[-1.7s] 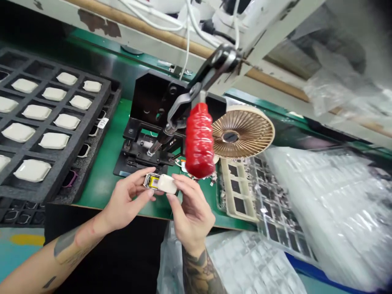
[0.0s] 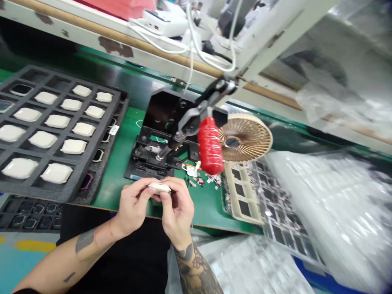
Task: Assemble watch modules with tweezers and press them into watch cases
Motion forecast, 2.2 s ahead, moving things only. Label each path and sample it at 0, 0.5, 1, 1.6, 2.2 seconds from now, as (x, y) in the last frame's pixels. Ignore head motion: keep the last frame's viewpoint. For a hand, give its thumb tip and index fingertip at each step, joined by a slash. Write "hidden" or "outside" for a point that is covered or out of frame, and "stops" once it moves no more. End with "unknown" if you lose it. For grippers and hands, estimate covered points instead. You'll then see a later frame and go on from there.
white watch cover: (159, 187) (146, 175) (147, 187) (147, 187) (142, 170)
red-handled press lever: (210, 146) (214, 145) (238, 35) stops
left hand: (155, 183)/(160, 183) (146, 178)/(147, 165) (146, 187)/(150, 179) (143, 194)/(150, 177) (133, 177)/(143, 165)
right hand: (162, 189)/(159, 186) (193, 164)/(191, 128) (166, 187)/(162, 173) (149, 181)/(147, 190) (160, 171)/(152, 157)

